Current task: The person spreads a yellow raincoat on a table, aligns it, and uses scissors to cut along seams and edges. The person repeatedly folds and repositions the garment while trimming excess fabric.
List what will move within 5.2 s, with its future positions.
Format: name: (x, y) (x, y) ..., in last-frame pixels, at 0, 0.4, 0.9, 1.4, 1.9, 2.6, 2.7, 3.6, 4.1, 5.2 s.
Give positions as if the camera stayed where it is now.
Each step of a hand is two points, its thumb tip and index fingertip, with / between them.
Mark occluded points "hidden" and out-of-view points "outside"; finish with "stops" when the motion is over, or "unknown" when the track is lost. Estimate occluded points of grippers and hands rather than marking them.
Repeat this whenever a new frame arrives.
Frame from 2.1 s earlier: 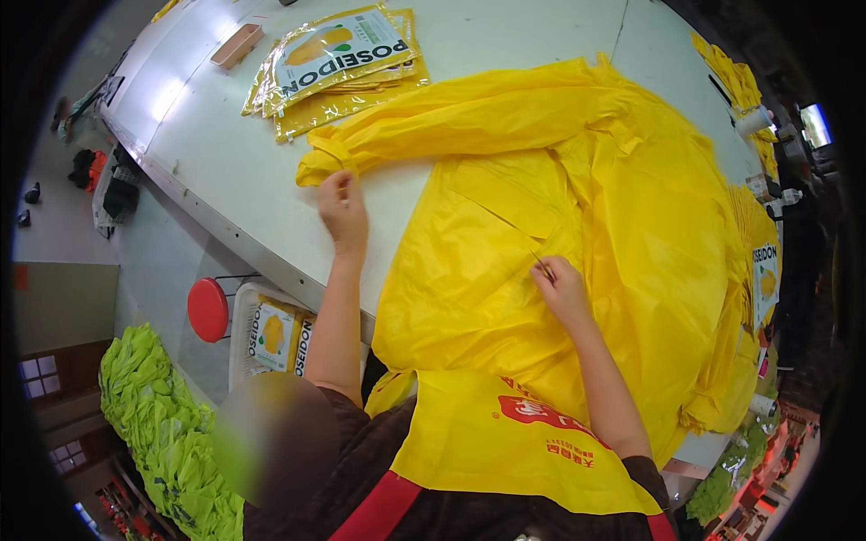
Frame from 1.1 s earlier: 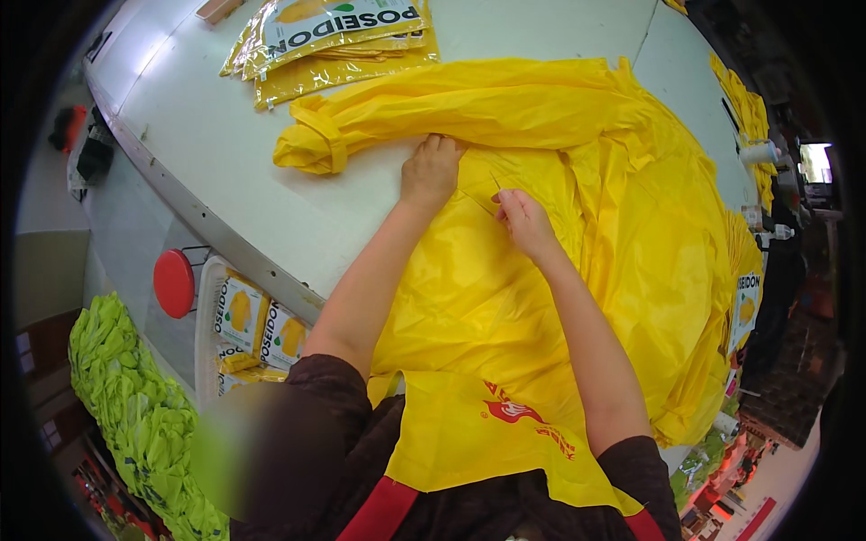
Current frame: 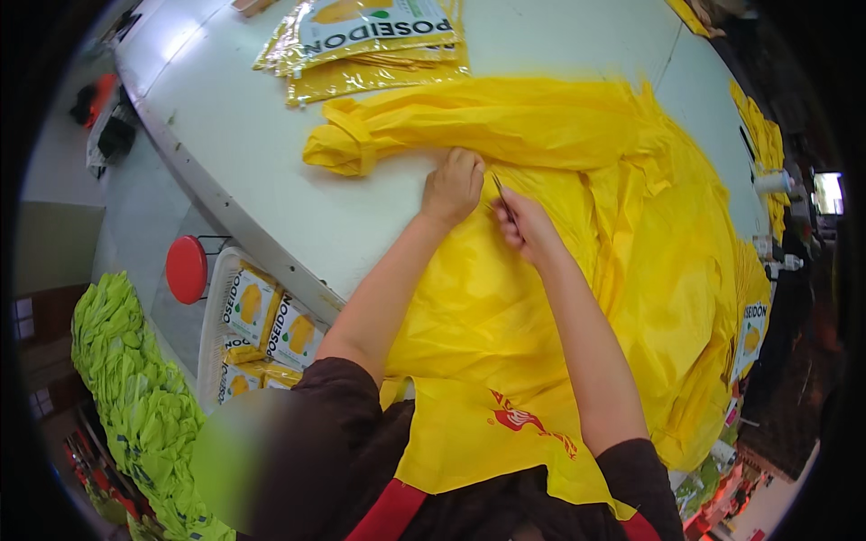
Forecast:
yellow raincoat: (582, 243) (582, 262) (613, 378) (617, 387) (610, 363) (617, 371) (614, 371) (621, 386) (629, 392) (638, 408)
small thread snips: (503, 197) (610, 349) (617, 409) (617, 423) (618, 416) (616, 421) (616, 420) (603, 435) (615, 442) (604, 469)
left hand: (477, 170)/(473, 167) (332, 145)/(328, 145) (518, 427)/(532, 434) (565, 416)/(576, 399) (563, 404)/(570, 390) (574, 412)/(583, 396) (574, 407)/(578, 398) (581, 409)/(584, 414) (588, 427)/(584, 428) (599, 443)/(599, 443)
right hand: (508, 191)/(499, 209) (600, 346)/(585, 347) (587, 403)/(613, 380) (600, 420)/(599, 407) (613, 407)/(605, 400) (604, 420)/(601, 415) (602, 419)/(597, 416) (586, 432)/(600, 417) (602, 435)/(607, 427) (606, 457)/(617, 458)

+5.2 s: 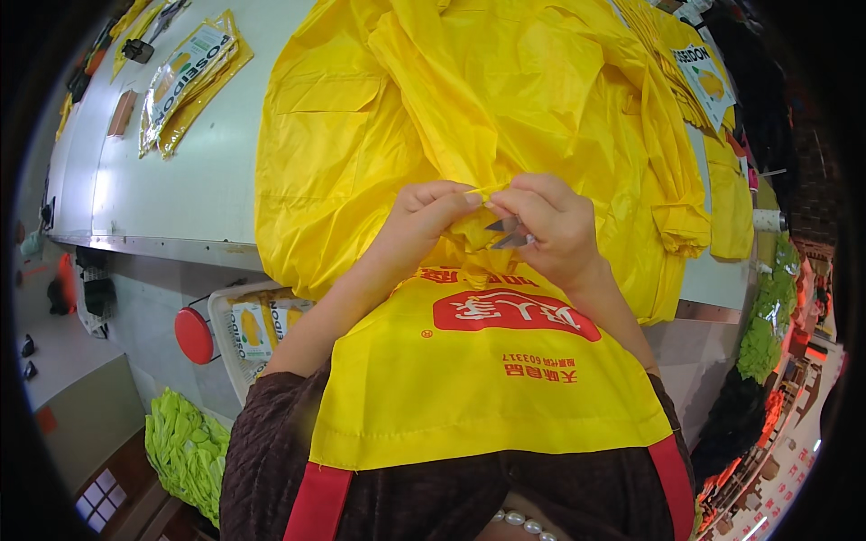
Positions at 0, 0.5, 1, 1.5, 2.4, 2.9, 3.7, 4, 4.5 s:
yellow raincoat: (474, 128) (479, 133) (477, 134) (473, 132) (464, 105) (461, 96) (544, 150) (536, 143) (529, 133)
small thread snips: (511, 233) (546, 201) (517, 205) (539, 204) (487, 109) (616, 183) (700, 257) hidden hidden
left hand: (469, 201)/(484, 206) (469, 195)/(482, 208) (464, 197)/(477, 213) (455, 192)/(476, 202) (398, 177)/(392, 178) (244, 183)/(246, 174) (500, 264)/(509, 249) (390, 260)/(387, 257) (613, 237)/(609, 209)
right hand: (510, 218)/(501, 200) (536, 218)/(546, 191) (517, 223)/(530, 197) (522, 218)/(529, 193) (460, 127)/(463, 125) (421, 239)/(425, 220) (698, 250)/(702, 247) (671, 220)/(677, 203) (625, 238)/(633, 219)

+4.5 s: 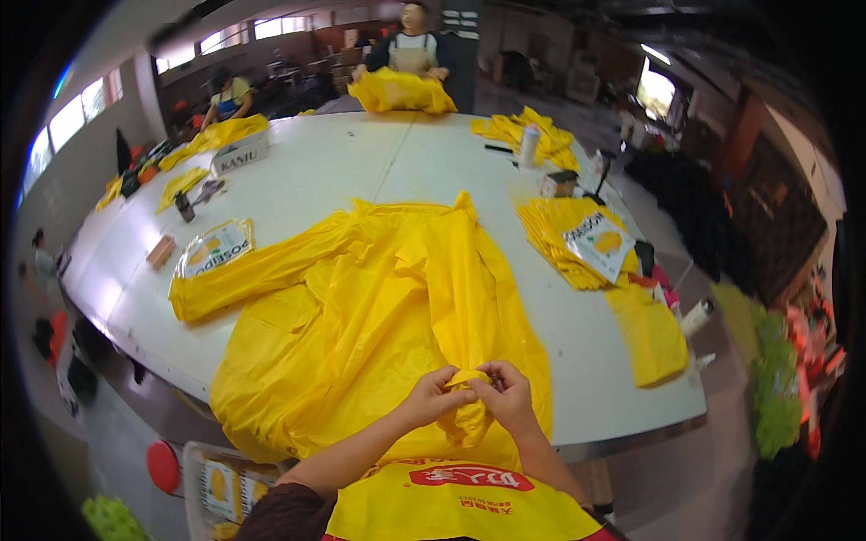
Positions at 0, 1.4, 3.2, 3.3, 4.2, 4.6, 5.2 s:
yellow raincoat: (392, 331) (362, 351) (393, 342) (401, 338) (434, 351) (422, 340) (452, 334)
small thread snips: hidden (414, 379) (488, 364) (506, 367) (534, 328) (545, 312) (552, 306)
left hand: (463, 388)/(464, 372) (382, 391)/(391, 399) (237, 348)/(236, 339) (235, 342)/(231, 329) (432, 455)/(425, 451) (449, 388)/(443, 388) (453, 356)/(452, 330)
right hand: (472, 386)/(481, 374) (416, 385)/(420, 396) (467, 382)/(475, 377) (496, 375)/(505, 370) (586, 409)/(590, 414) (535, 318)/(544, 320) (542, 317)/(547, 317)

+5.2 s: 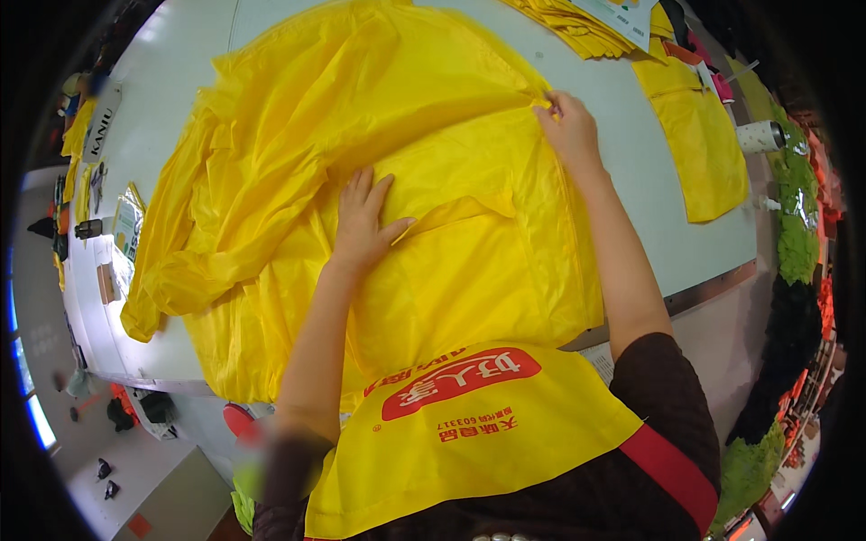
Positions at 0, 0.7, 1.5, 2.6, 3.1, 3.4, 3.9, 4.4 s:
yellow raincoat: (392, 189) (359, 217) (365, 222) (301, 297) (308, 448) (318, 534) outside (209, 315)
small thread snips: (552, 105) (517, 221) (538, 155) (640, 174) stops
left hand: (407, 220)/(391, 181) (394, 271)/(399, 248) (394, 237)/(387, 224) (345, 228)/(321, 209) outside outside (177, 537)/(162, 527) unknown
right hand: (536, 116)/(544, 113) (513, 225)/(509, 202) (530, 160)/(535, 164) (414, 483)/(409, 475) (295, 397)/(280, 374) (341, 450)/(347, 425) outside unknown

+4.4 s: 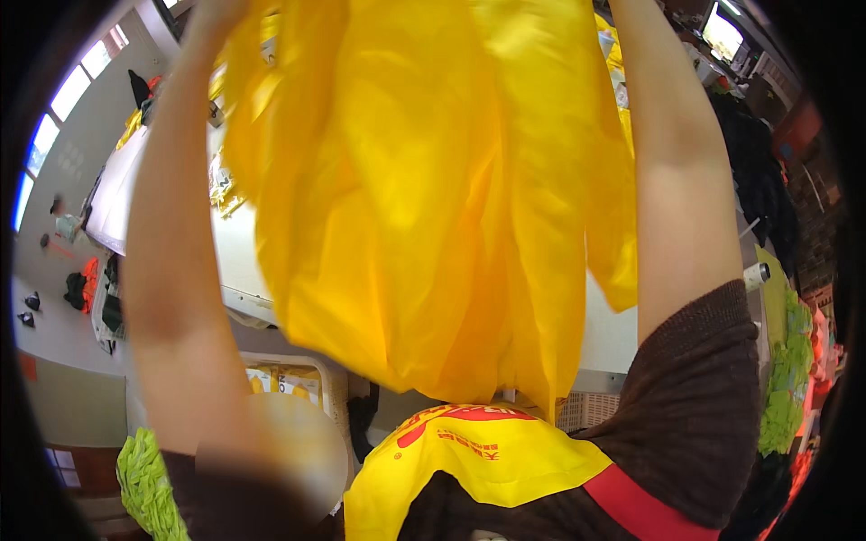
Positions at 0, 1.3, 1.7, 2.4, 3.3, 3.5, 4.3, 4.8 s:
yellow raincoat: (433, 196) (420, 243) (417, 231) (474, 236) (460, 225) (460, 231) (451, 227) (450, 230)
left hand: outside (240, 278)/(229, 282) (222, 211)/(224, 211) (434, 314)/(434, 308) (507, 249)/(508, 258) (503, 248)/(503, 255) (505, 244)/(505, 253) (513, 245)/(509, 253)
right hand: outside (561, 327)/(574, 308) (563, 280)/(564, 275) (552, 282)/(557, 283) (524, 253)/(519, 255) (526, 259)/(534, 255) (497, 284)/(498, 281) (518, 255)/(524, 246)

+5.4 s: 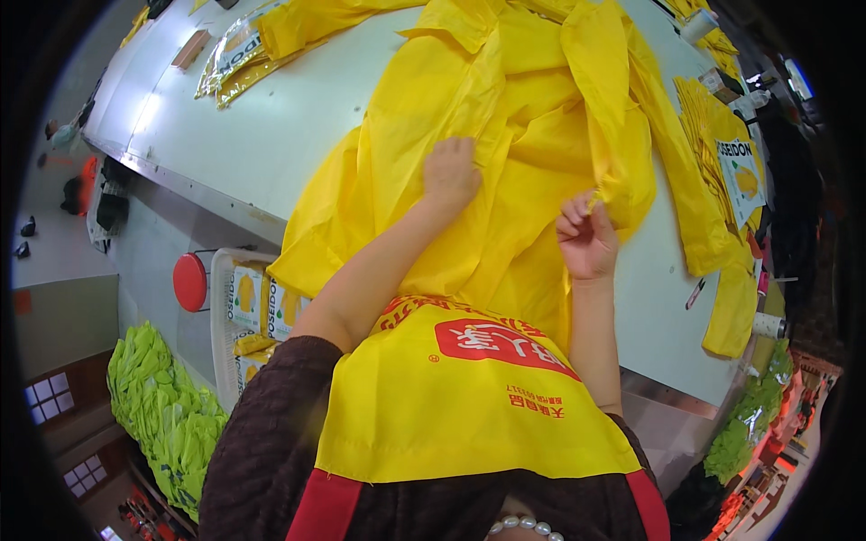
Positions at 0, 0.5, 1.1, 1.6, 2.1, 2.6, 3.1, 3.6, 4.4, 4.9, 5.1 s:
yellow raincoat: (494, 142) (482, 148) (493, 159) (500, 161) (513, 165) (523, 178) (521, 179) (521, 180) (517, 175) (526, 174) (514, 164)
left hand: (479, 167)/(471, 150) (450, 162)/(442, 162) (482, 205)/(477, 202) (498, 248)/(497, 246) (516, 209)/(517, 212) (516, 214)/(518, 209) (519, 214)/(522, 214) (517, 217)/(520, 216) (512, 225)/(511, 217) (485, 227)/(477, 212) (464, 219)/(454, 200)
right hand: (591, 202)/(583, 199) (509, 160)/(501, 159) (493, 179)/(486, 178) (509, 187)/(506, 174) (531, 217)/(526, 204) (548, 238)/(550, 231) (541, 236)/(545, 224) (540, 233)/(543, 222) (534, 243)/(537, 233) (634, 182)/(651, 166) (693, 247)/(701, 234)

